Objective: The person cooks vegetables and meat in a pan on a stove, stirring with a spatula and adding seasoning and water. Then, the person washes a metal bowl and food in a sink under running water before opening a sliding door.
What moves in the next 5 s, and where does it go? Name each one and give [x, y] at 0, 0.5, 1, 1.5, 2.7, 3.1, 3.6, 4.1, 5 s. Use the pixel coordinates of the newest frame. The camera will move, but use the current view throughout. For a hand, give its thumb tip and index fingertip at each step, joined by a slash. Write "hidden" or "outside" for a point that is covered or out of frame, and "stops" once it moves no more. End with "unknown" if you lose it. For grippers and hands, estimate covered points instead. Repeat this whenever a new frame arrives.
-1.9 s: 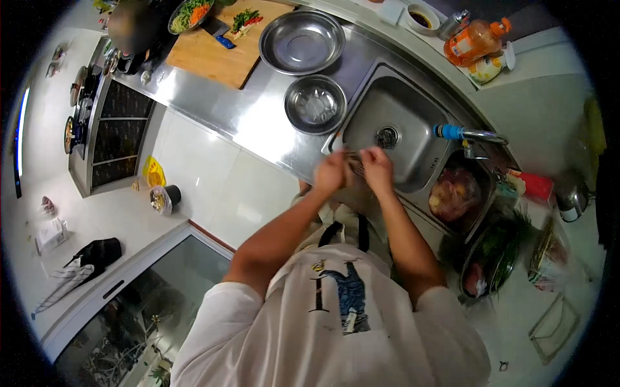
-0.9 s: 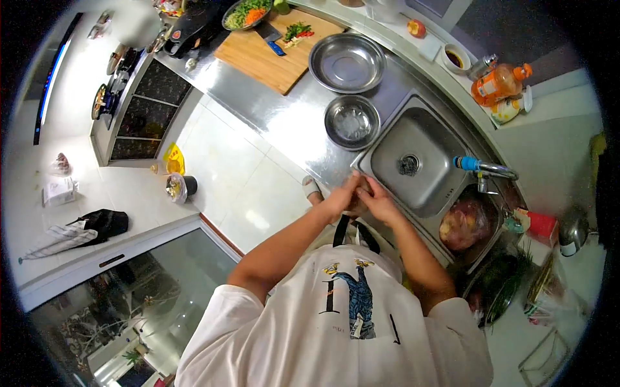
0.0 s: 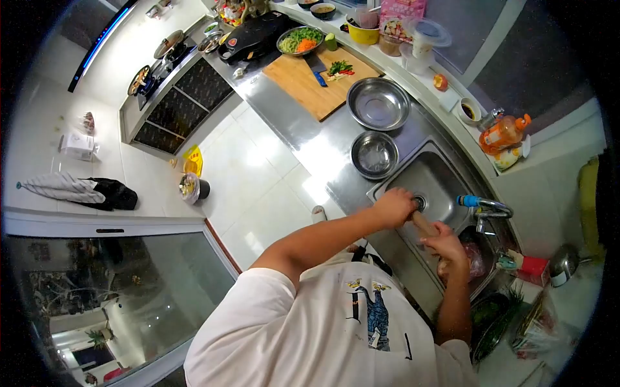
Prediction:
brown dishcloth: [423, 223] [452, 212] [449, 208] [435, 209] [437, 227] [446, 227] [443, 223] [456, 210] [474, 189]
left hand: [407, 217]/[413, 208] [441, 216]/[450, 207] [443, 202]/[451, 190] [447, 184]/[447, 183] [446, 217]/[436, 230] [442, 231]/[452, 216] [450, 217]/[435, 213] [485, 195]/[510, 196] [469, 191]/[466, 187]
right hand: [422, 241]/[431, 223] [444, 229]/[452, 205] [443, 217]/[447, 196] [430, 216]/[427, 207] [436, 234]/[444, 209] [450, 230]/[441, 229] [432, 231]/[436, 221] [478, 205]/[481, 213] [475, 192]/[478, 180]

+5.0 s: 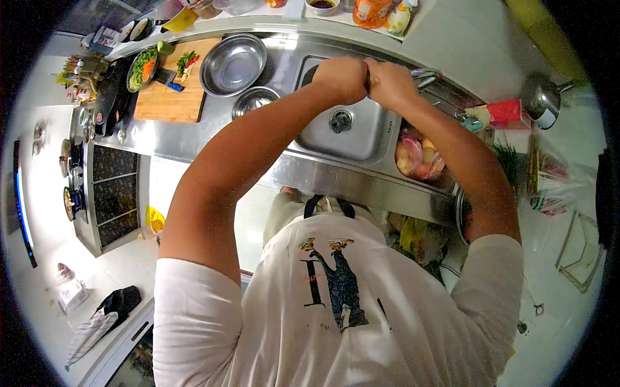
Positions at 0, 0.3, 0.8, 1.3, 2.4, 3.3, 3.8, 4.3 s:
brown dishcloth: [367, 78] [361, 76] [355, 72] [348, 88] hidden [349, 145] [321, 164] [329, 159]
left hand: [360, 85]/[355, 83] [366, 88]/[361, 88] [365, 87]/[362, 89] [356, 95]/[354, 89] [356, 134]/[355, 131] [350, 123]/[355, 121] [322, 146]/[321, 153] [329, 142]/[331, 152]
right hand: [370, 80]/[366, 65] [363, 73]/[366, 65] [358, 67]/[360, 58] [357, 101]/[358, 86] [369, 128]/[340, 128] [366, 135]/[351, 143] [466, 135]/[475, 139] [469, 138]/[469, 141]

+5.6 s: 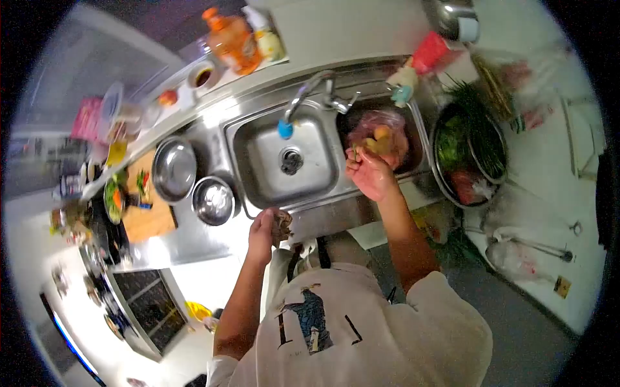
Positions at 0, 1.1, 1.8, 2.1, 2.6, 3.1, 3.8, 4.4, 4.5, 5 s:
brown dishcloth: [281, 225] [229, 360] [230, 373] [223, 372] [213, 379] outside outside [183, 367] stops
small food scrap: [356, 154] [163, 356] [186, 361] [190, 357] hidden hidden hidden hidden hidden hidden
left hand: [269, 211]/[281, 213] [222, 363]/[223, 357] [234, 378]/[231, 373] [227, 377]/[225, 372] [216, 383]/[214, 379] outside outside outside outside outside
right hand: [364, 150]/[358, 150] [157, 353]/[159, 353] [188, 362]/[189, 360] [192, 357]/[193, 355] [198, 375]/[200, 372] outside outside [181, 370]/[184, 369] stops

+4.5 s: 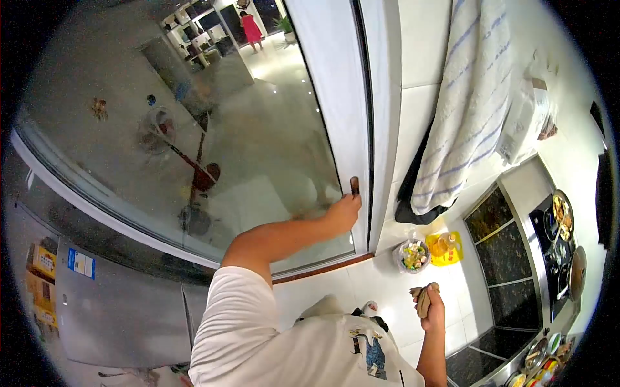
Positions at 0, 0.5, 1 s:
brown dishcloth: [421, 300] [423, 288] [412, 262]
white-framed sliding glass door: [223, 147] [183, 158] [145, 172]
left hand: [349, 217]/[349, 210] [338, 234]/[333, 219] [319, 231]/[310, 224]
right hand: [430, 288]/[424, 288] [429, 275]/[424, 277] [417, 248]/[411, 251]

